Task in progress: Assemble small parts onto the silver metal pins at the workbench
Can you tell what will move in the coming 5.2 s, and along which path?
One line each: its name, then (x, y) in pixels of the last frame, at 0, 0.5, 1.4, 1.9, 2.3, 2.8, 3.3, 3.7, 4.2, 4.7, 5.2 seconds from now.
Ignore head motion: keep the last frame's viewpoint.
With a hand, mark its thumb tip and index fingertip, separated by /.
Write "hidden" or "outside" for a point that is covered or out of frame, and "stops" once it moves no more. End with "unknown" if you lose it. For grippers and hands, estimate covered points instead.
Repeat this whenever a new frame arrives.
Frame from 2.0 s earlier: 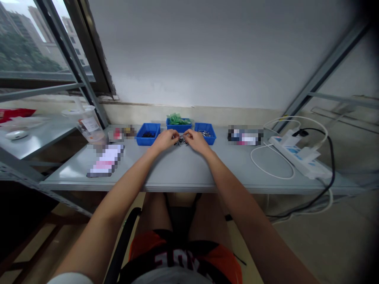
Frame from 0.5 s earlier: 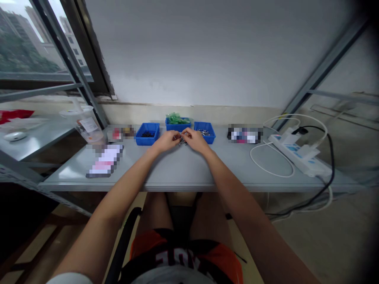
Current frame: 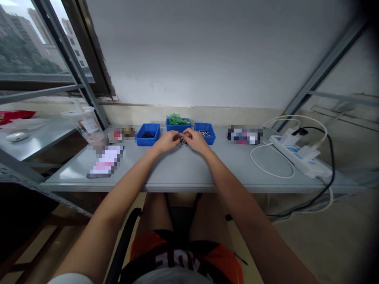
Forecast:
left hand: (179, 140)/(180, 141) (179, 136)/(180, 136) (179, 137)/(180, 136) (179, 139)/(181, 139) (178, 137)/(179, 136) (152, 129)/(151, 127) (175, 144)/(176, 143) (172, 144)/(174, 144) (170, 143)/(172, 144) (175, 137)/(177, 137) (176, 136)/(177, 138)
right hand: (183, 136)/(182, 136) (184, 136)/(184, 137) (183, 136)/(182, 137) (182, 135)/(181, 136) (182, 139)/(181, 140) (180, 146)/(178, 144) (180, 147)/(178, 146) (180, 147)/(178, 146) (180, 147)/(177, 146) (181, 137)/(180, 136) (185, 133)/(184, 134)

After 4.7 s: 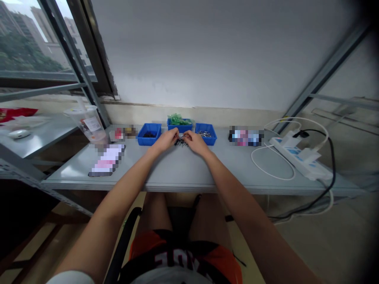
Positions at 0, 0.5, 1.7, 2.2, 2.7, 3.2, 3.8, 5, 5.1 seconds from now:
right hand: (183, 137)/(181, 136) (186, 133)/(185, 134) (184, 134)/(182, 135) (186, 131)/(185, 134) (181, 138)/(180, 142) (187, 131)/(185, 133) (185, 133)/(184, 135) stops

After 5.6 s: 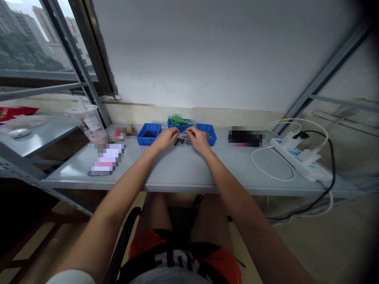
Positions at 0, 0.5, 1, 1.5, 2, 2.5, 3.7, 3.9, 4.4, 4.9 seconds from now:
right hand: (186, 131)/(184, 132) (182, 140)/(182, 143) (185, 132)/(183, 132) (186, 134)/(184, 135) (187, 133)/(186, 134) (187, 130)/(186, 130) (190, 137)/(185, 136) (190, 136)/(185, 136) (189, 139)/(184, 138) (196, 130)/(197, 123)

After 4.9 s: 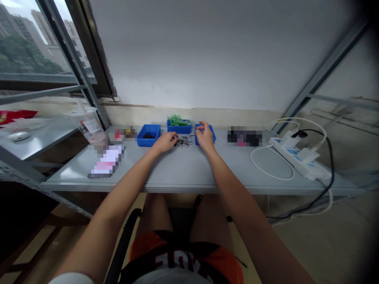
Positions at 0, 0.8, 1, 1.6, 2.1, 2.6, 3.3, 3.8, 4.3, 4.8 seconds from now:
silver metal pin: hidden (200, 128) (195, 126) (191, 132) (192, 134) (190, 133) (182, 136) stops
left hand: (177, 139)/(178, 138) (177, 146)/(178, 146) (175, 146)/(177, 146) (175, 145)/(176, 146) (176, 145)/(176, 146) (176, 146)/(175, 147) (177, 136)/(176, 137) stops
right hand: (195, 130)/(196, 124) (198, 127)/(198, 124) (195, 127)/(194, 126) (189, 131)/(195, 137) (191, 132)/(199, 141) (190, 131)/(197, 139) (184, 139)/(185, 137) (185, 140)/(187, 142) (186, 138)/(189, 140) (182, 138)/(181, 139)

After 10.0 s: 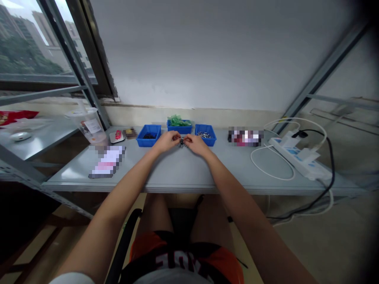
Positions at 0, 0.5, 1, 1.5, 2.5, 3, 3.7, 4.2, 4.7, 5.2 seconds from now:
left hand: (179, 140)/(181, 139) (178, 143)/(180, 144) (172, 134)/(172, 133) (163, 132)/(162, 131) (174, 144)/(176, 145) (179, 137)/(180, 137) stops

